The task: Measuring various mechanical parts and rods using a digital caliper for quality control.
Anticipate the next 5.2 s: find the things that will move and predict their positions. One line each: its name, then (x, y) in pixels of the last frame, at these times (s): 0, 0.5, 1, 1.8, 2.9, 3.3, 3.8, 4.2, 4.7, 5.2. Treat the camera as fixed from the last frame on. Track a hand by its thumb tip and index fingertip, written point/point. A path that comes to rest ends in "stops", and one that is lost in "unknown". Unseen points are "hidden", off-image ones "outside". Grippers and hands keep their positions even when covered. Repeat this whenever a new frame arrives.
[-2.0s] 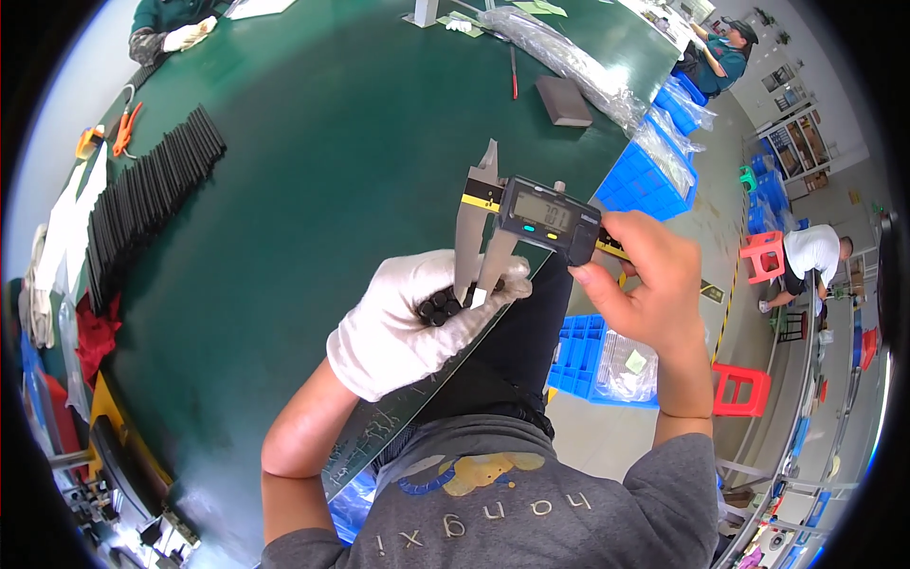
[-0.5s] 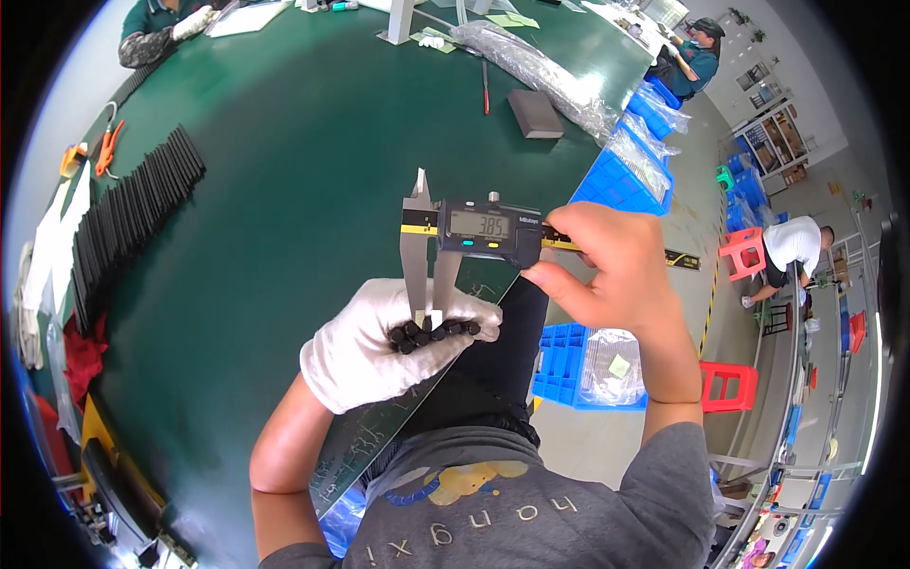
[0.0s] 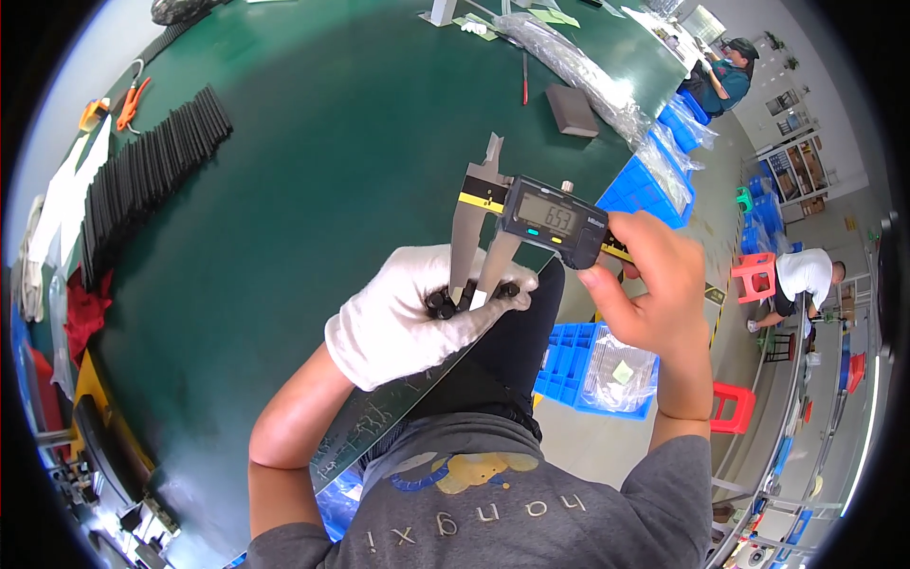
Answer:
digital caliper: (552, 222) (539, 225) (552, 219) (555, 225) (541, 213) (517, 211) (522, 209) (526, 225) (539, 235) (529, 226)
bundle of black rods: (458, 300) (455, 302) (453, 292) (443, 287) (452, 283) (468, 265) (287, 234) (158, 169) (154, 173) hidden
left hand: (496, 314)/(524, 282) (491, 305)/(517, 275) (481, 268)/(494, 244) (475, 254)/(472, 224) (475, 262)/(486, 235) (486, 268)/(489, 247) (249, 121)/(258, 148) (160, 112)/(153, 128) (152, 126)/(146, 134) (185, 126)/(170, 140)
right hand: (577, 269)/(602, 230) (572, 272)/(599, 235) (571, 276)/(605, 242) (571, 283)/(603, 252) (571, 265)/(604, 233) (552, 259)/(585, 225) (528, 238)/(542, 225) (527, 249)/(541, 238) (539, 255)/(549, 244) (529, 250)/(543, 239)

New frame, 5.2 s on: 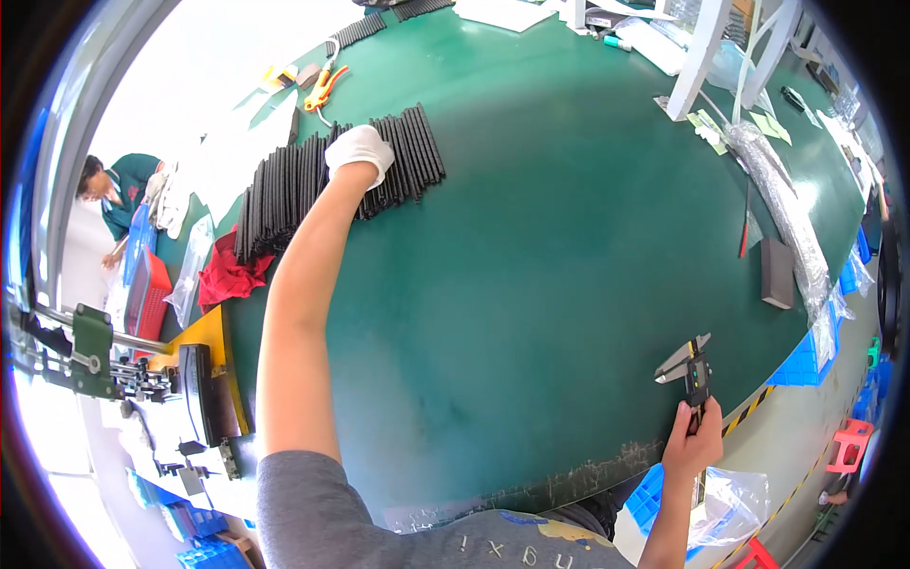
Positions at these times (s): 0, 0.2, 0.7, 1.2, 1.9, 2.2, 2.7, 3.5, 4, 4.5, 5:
digital caliper: (697, 380) (685, 383) (733, 404) (726, 497) (696, 481) (713, 491) (673, 444) (666, 446) (668, 451) (676, 456) (671, 460)
single black rod: hidden hidden (585, 347) (634, 420) (650, 453) (650, 453) (620, 406) (616, 404) (629, 416) stops
left hand: (389, 139)/(369, 145) (382, 148)/(376, 149) (555, 325)/(567, 328) (620, 429)/(639, 420) (624, 414)/(598, 446) (638, 369)/(611, 417) (616, 438)/(639, 436) (616, 433)/(631, 427) (621, 428)/(634, 424) stops
right hand: (686, 404)/(702, 397) (668, 405)/(692, 401) (717, 420)/(753, 401) (713, 510)/(768, 483) (684, 490)/(707, 484) (690, 495)/(712, 499) (660, 471)/(686, 454) (651, 463)/(682, 458) (657, 469)/(700, 442) (666, 475)/(694, 455) (661, 486)/(681, 487)

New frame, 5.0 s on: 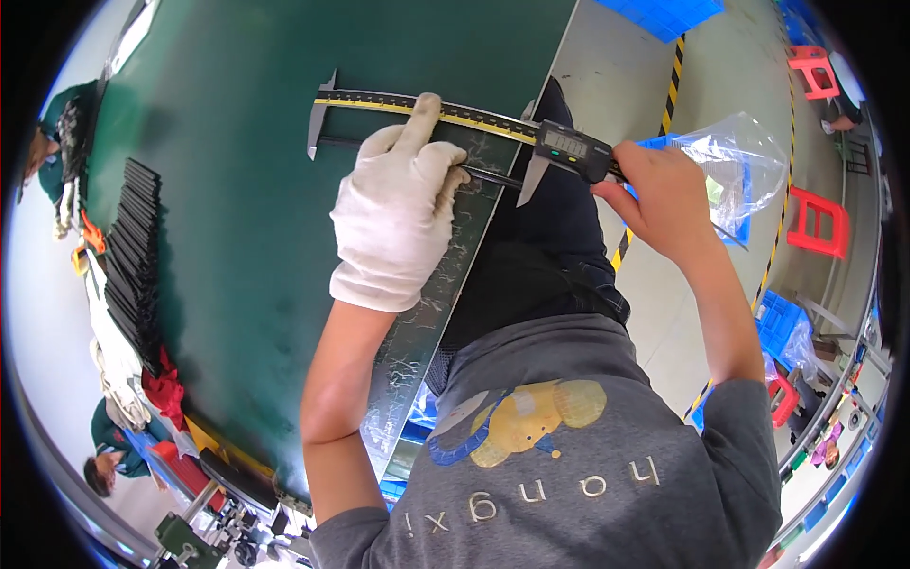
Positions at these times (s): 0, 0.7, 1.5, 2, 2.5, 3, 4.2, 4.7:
digital caliper: (573, 151) (581, 151) (577, 150) (569, 152) (577, 152) (579, 150) (554, 153) (620, 141)
single black rod: (421, 156) (423, 162) (419, 158) (418, 160) (419, 163) (421, 160) (421, 163) (169, 146)
left hand: (452, 170)/(451, 156) (457, 179)/(459, 158) (451, 173)/(454, 156) (445, 176)/(447, 157) (441, 178)/(445, 156) (450, 175)/(453, 155) (473, 194)/(486, 168) (209, 141)/(219, 135)
right hand: (593, 187)/(623, 169) (610, 188)/(625, 162) (607, 186)/(629, 174) (609, 187)/(627, 172) (610, 187)/(629, 174) (596, 196)/(637, 174) (569, 191)/(587, 151) (621, 184)/(645, 135)

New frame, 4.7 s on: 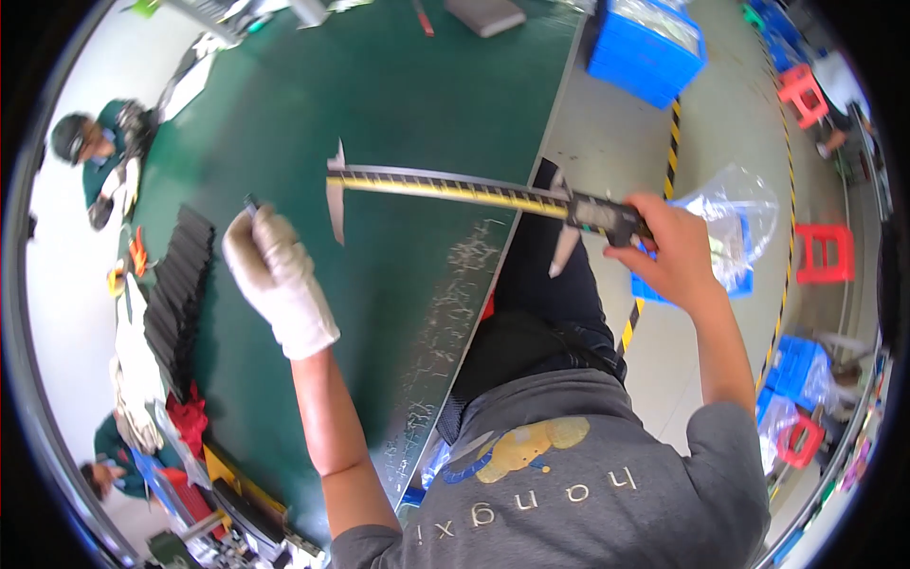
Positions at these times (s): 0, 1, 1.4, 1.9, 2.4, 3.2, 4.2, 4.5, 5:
digital caliper: (599, 218) (478, 235) (528, 177) (468, 134) (458, 155) (466, 164) (455, 224) (447, 187) (400, 220)
single black rod: (255, 209) (336, 259) (341, 240) (384, 276) (381, 286) (393, 286) (387, 347) (354, 305) (321, 260)
left hand: (280, 211)/(285, 208) (340, 245)/(355, 237) (344, 253)/(362, 235) (402, 297)/(382, 252) (402, 301)/(379, 262) (388, 305)/(374, 268) (394, 361)/(402, 321) (316, 317)/(356, 281) (219, 248)/(234, 255)
right hand: (601, 254)/(619, 209) (515, 253)/(523, 201) (561, 205)/(563, 123) (526, 188)/(504, 133) (517, 205)/(494, 149) (509, 222)/(522, 180) (514, 262)/(550, 205) (520, 234)/(532, 175) (427, 305)/(443, 270)

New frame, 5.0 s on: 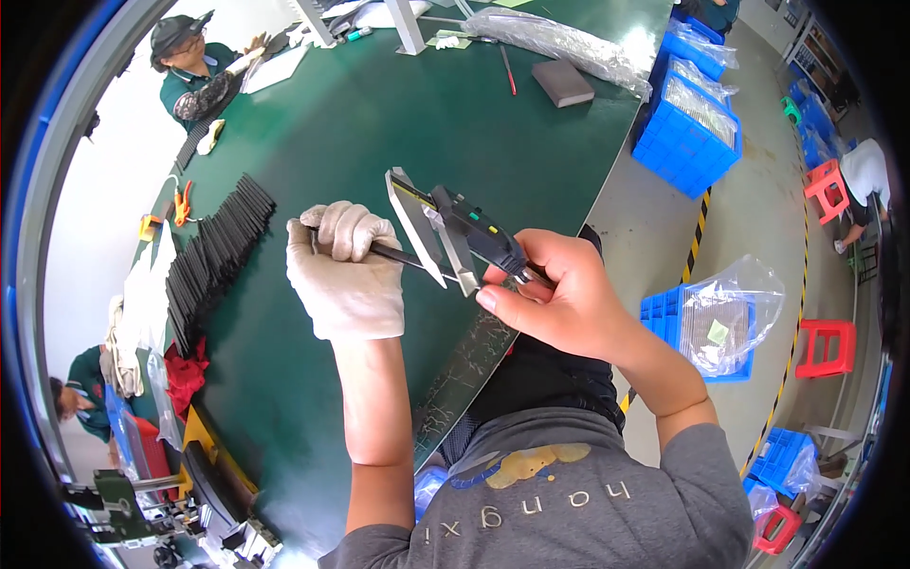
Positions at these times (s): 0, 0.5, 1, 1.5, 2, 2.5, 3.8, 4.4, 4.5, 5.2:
digital caliper: (479, 232) (489, 148) (537, 176) (529, 195) (530, 210) (639, 155) (627, 261) (739, 199) (737, 172) (795, 179)
single black rod: (390, 253) (484, 229) (446, 247) (462, 262) (458, 277) (457, 220) hidden hidden hidden hidden
left hand: (296, 214)/(316, 222) (464, 241)/(473, 237) (444, 265)/(457, 230) (457, 274)/(467, 262) (468, 298)/(467, 265) (432, 238)/(442, 217) (312, 220)/(311, 203) (701, 193)/(705, 198) (692, 169)/(692, 172) (774, 164)/(773, 161)
right hand: (486, 304)/(501, 281) (519, 207)/(538, 205) (563, 232)/(571, 195) (560, 243)/(571, 205) (567, 258)/(593, 222) (650, 200)/(646, 197) (635, 269)/(630, 292) (740, 210)/(742, 225) (739, 182)/(741, 196) (794, 186)/(792, 199)

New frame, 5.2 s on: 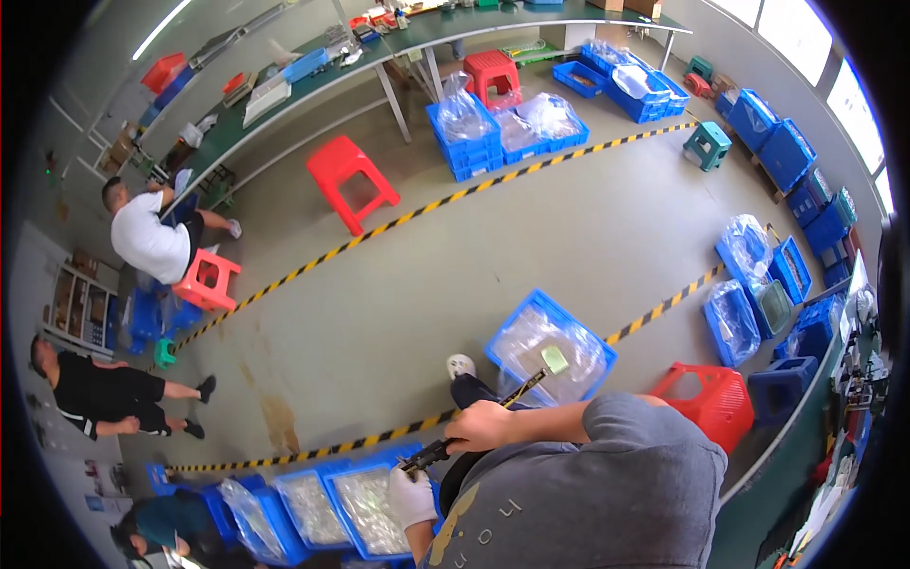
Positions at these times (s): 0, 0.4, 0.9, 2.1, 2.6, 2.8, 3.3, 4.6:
digital caliper: (431, 455) (338, 271) (471, 171) (439, 81) (399, 56) (392, 56) (388, 57) (332, 36)
left hand: (416, 470)/(406, 469) (342, 341)/(335, 344) (303, 278)/(301, 283) (333, 224)/(336, 230) (310, 205)/(315, 216) (316, 232)/(315, 245) (288, 219)/(288, 219) (269, 145)/(269, 144)
right hand: (449, 454)/(457, 441) (373, 323)/(389, 317) (485, 191)/(502, 210) (452, 104)/(458, 109) (410, 73)/(416, 75) (402, 73)/(406, 75) (395, 69)/(401, 66) (322, 111)/(314, 111)

